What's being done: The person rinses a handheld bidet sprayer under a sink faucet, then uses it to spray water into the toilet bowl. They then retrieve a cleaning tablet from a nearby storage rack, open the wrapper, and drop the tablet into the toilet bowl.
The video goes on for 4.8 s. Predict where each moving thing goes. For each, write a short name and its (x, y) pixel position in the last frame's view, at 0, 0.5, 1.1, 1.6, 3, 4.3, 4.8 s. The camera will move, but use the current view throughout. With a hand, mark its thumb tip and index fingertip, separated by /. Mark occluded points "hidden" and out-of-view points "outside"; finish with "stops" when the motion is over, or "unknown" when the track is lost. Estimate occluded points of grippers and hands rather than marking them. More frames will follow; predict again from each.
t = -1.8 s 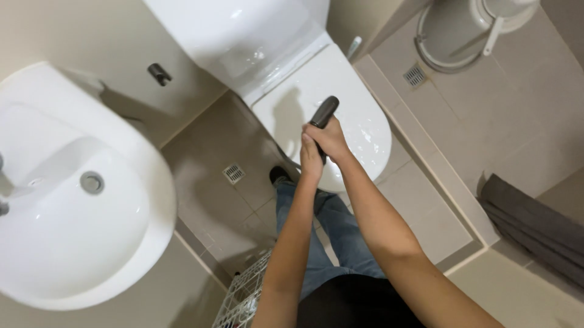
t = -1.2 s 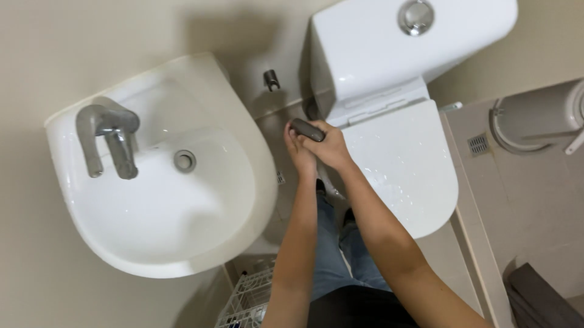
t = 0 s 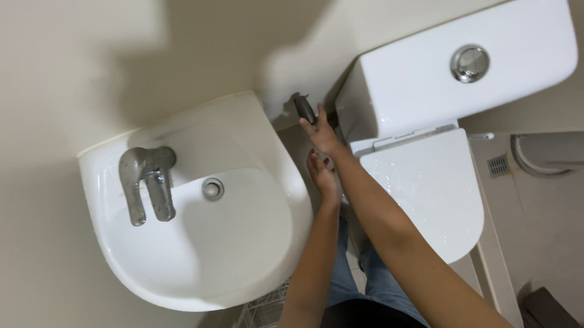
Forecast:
left hand: (314, 153)/(312, 149) (413, 195)/(416, 188) (544, 317)/(561, 307) (536, 318)/(525, 306) (509, 211)/(494, 202) outside outside/(428, 324)
right hand: (303, 117)/(320, 104) (418, 197)/(418, 188) outside/(577, 327) (529, 324)/(532, 312) (499, 186)/(495, 187) outside outside

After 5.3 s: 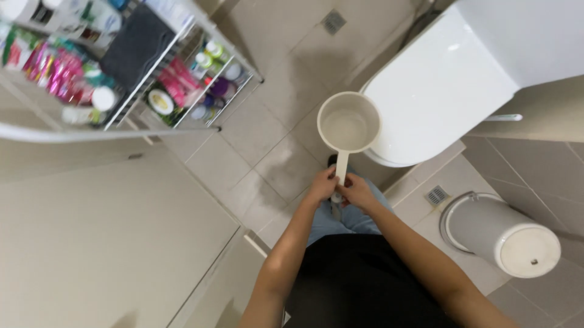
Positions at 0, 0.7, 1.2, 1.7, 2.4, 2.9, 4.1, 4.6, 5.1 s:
white plastic water dipper: (349, 127) (405, 90) (402, 84) (486, 85) stops
green and white cleaner sachet: hidden hidden hidden hidden hidden hidden (7, 121) (66, 78) (215, 75)
left hand: (339, 178)/(337, 168) (367, 136)/(367, 131) (362, 131)/(359, 125) (285, 109)/(283, 102) (97, 118)/(94, 112) (61, 114)/(61, 112) (8, 122)/outside (61, 75)/(61, 71) (229, 68)/(224, 66)
right hand: (334, 184)/(340, 185) (361, 143)/(364, 148) (369, 124)/(370, 130) (294, 101)/(295, 104) (92, 106)/(93, 105) (69, 96)/(64, 92) (5, 114)/outside (58, 67)/(53, 66) (218, 62)/(213, 60)

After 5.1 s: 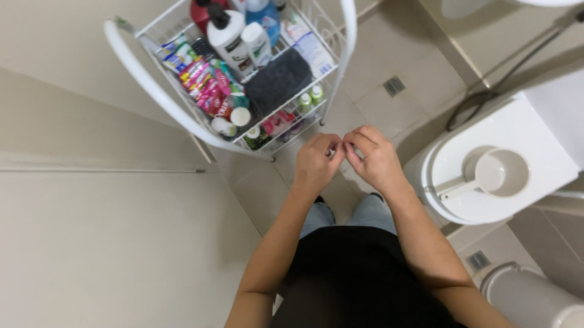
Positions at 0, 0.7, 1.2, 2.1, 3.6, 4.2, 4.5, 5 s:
green and white cleaner sachet: (336, 150) (455, 175) (475, 162) (507, 150) (476, 152) (473, 151) (488, 151) (499, 157)
left hand: (341, 146)/(340, 144) (441, 169)/(441, 169) (461, 163)/(461, 161) (487, 149)/(490, 160) (468, 141)/(468, 138) (470, 142)/(461, 125) (484, 164)/(491, 148) (502, 147)/(499, 149)
right hand: (346, 142)/(343, 140) (455, 165)/(457, 161) (490, 152)/(492, 153) (520, 135)/(519, 137) (502, 160)/(494, 152) (484, 154)/(481, 153) (490, 151)/(491, 149) (506, 146)/(507, 128)

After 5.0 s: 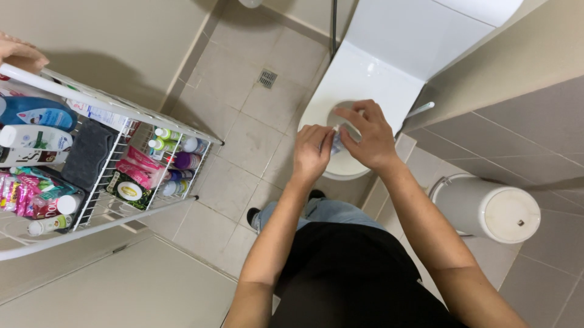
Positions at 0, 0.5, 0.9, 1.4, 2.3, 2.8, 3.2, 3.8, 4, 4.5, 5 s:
green and white cleaner sachet: (335, 142) (341, 142) (341, 141) (339, 143) (338, 146) (340, 143) (345, 147) (348, 141) (348, 140) (349, 137) (334, 137)
left hand: (335, 131)/(336, 132) (339, 130)/(340, 130) (337, 129)/(339, 131) (342, 134)/(342, 135) (336, 134)/(336, 134) (337, 129)/(337, 132) (341, 149)/(338, 149) (345, 137)/(344, 145) (343, 136)/(343, 143) (345, 138)/(344, 140) (334, 142)/(332, 136)
right hand: (341, 128)/(335, 112) (348, 128)/(345, 124) (346, 126)/(343, 122) (345, 129)/(342, 127) (344, 126)/(343, 126) (353, 127)/(352, 127) (360, 121)/(360, 122) (356, 126)/(356, 126) (358, 126)/(359, 126) (361, 124)/(362, 125) (338, 134)/(337, 134)

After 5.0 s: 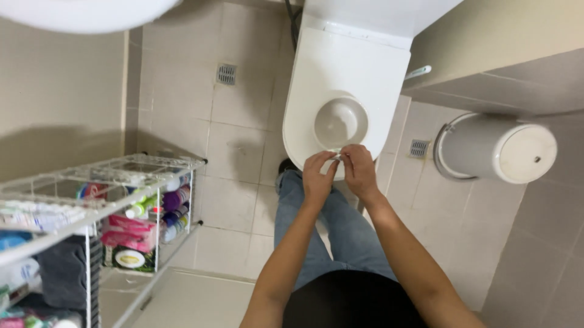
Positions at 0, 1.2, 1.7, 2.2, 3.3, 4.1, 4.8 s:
green and white cleaner sachet: (339, 158) (209, 279) outside outside outside outside hidden
left hand: (338, 161)/(335, 155) (210, 284)/(209, 280) (14, 309)/(6, 312) outside outside outside outside
right hand: (342, 155)/(341, 154) (220, 287)/(192, 276) (44, 283)/(33, 278) outside outside outside outside

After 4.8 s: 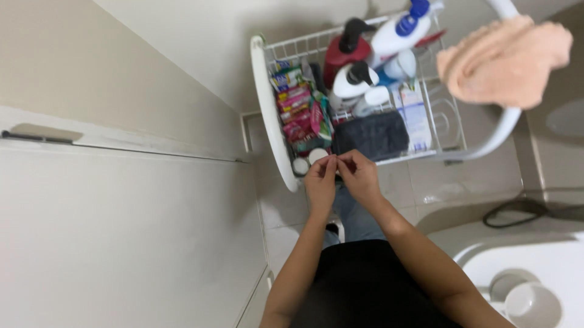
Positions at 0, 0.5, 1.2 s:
left hand: (334, 159)/(335, 157) (420, 238)/(419, 244) (500, 319)/(505, 313)
right hand: (337, 162)/(337, 161) (428, 250)/(429, 250) (516, 326)/(513, 320)

